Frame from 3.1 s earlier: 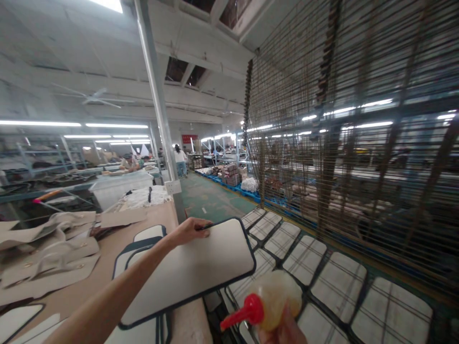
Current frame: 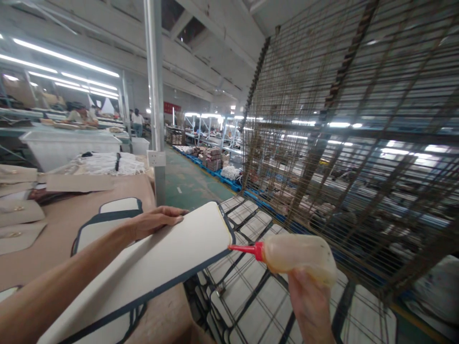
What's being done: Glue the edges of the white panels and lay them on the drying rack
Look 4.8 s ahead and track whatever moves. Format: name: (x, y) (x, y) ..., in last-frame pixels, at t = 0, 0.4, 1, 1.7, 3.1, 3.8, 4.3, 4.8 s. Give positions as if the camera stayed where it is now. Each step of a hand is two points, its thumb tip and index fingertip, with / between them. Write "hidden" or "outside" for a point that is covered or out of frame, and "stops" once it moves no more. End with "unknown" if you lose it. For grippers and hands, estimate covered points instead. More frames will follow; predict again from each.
glue squeeze bottle with red nozzle: (296, 256) (292, 250) (280, 249) (270, 262) (256, 302) (275, 240) (254, 277) (250, 256)
white panel with dark border: (151, 268) (169, 264) (178, 268) (175, 277) (185, 248) (206, 270) (204, 258) (201, 259)
left hand: (185, 222)/(195, 218) (194, 222)/(199, 218) (195, 222)/(200, 219) (194, 220)/(197, 220) (194, 207)/(191, 209) (211, 221)/(214, 224) (209, 230)/(216, 220) (208, 229)/(214, 222)
right hand: (294, 261)/(302, 244) (291, 255)/(305, 241) (280, 255)/(291, 237) (270, 268)/(278, 248) (263, 302)/(267, 268) (274, 246)/(287, 232) (258, 285)/(269, 255) (247, 263)/(262, 240)

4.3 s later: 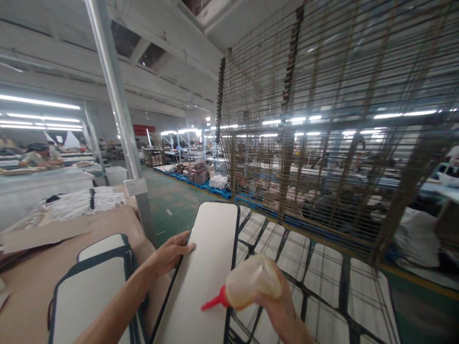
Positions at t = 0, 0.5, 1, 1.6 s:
glue squeeze bottle with red nozzle: (251, 281) (244, 261) (255, 269) (269, 279)
white panel with dark border: (201, 277) (198, 279) (190, 277) (210, 275)
left hand: (201, 247)/(207, 235) (199, 246)/(205, 237) (191, 246)/(199, 235) (208, 246)/(211, 237)
right hand: (255, 287)/(262, 254) (242, 269)/(252, 243) unknown

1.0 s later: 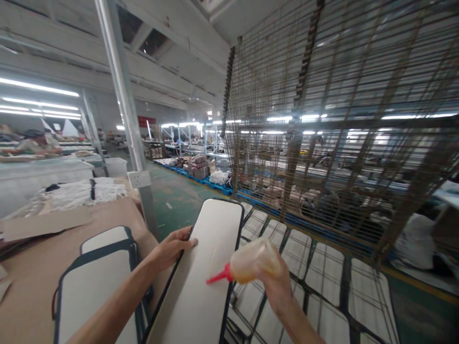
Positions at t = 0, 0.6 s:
glue squeeze bottle with red nozzle: (268, 269) (281, 279)
white panel with dark border: (201, 275) (219, 273)
left hand: (201, 244)/(208, 232) (218, 243)/(220, 234)

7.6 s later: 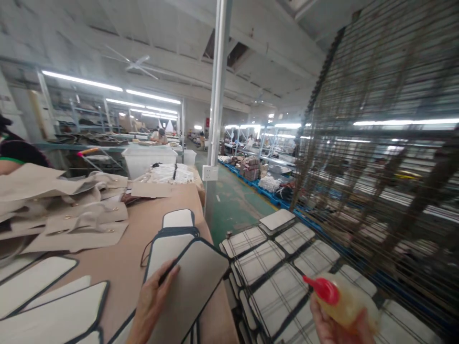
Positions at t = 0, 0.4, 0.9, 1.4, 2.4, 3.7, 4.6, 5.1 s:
glue squeeze bottle with red nozzle: (346, 301) (458, 300) outside outside outside outside outside outside
white panel with dark border: (183, 296) (234, 294) outside outside hidden (253, 278) (254, 290) (254, 298)
left hand: (178, 267)/(178, 260) (272, 276)/(270, 282) (389, 343)/outside (403, 343)/outside unknown
right hand: (362, 300)/(343, 287) outside/(432, 258) unknown

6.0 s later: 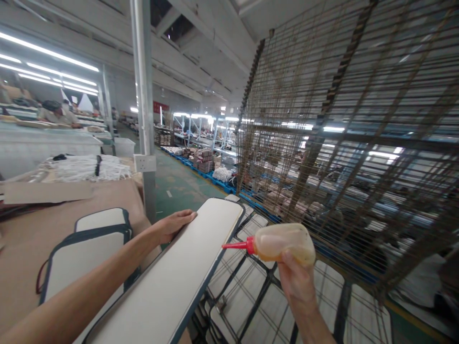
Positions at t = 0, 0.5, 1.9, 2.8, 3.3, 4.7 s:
glue squeeze bottle with red nozzle: (283, 244) (282, 246) (285, 256) (281, 264) (284, 274) (257, 249)
white panel with dark border: (181, 272) (185, 268) (202, 240) (195, 231) (199, 228) (226, 219)
left hand: (201, 216)/(196, 219) (209, 207)/(201, 210) (213, 196)/(209, 197) (195, 198)/(191, 199) (185, 202)/(187, 201) (201, 227)/(205, 219)
right hand: (284, 246)/(288, 227) (283, 249)/(287, 228) (287, 262)/(289, 235) (282, 273)/(289, 247) (282, 281)/(295, 266) (265, 249)/(260, 244)

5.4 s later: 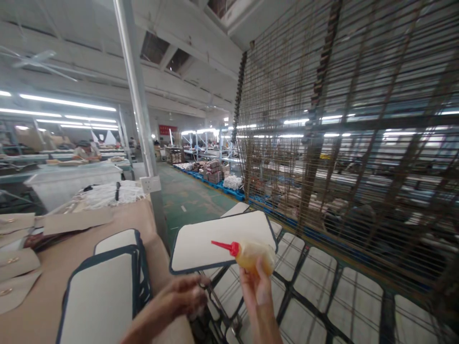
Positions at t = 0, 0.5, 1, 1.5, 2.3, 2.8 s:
glue squeeze bottle with red nozzle: (255, 256) (251, 265) (308, 241) (308, 228) (312, 246) (314, 257)
white panel with dark border: (222, 241) (210, 258) (192, 253) (184, 258) (179, 262) (175, 258)
left hand: (205, 286)/(209, 280) (217, 228)/(213, 230) (202, 224)/(201, 224) (200, 229)/(201, 234) (190, 225)/(198, 216) (190, 229)/(195, 233)
right hand: (259, 255)/(258, 251) (257, 266)/(257, 259) (311, 244)/(314, 234) (309, 234)/(315, 227) (314, 257)/(312, 228) (313, 271)/(314, 234)

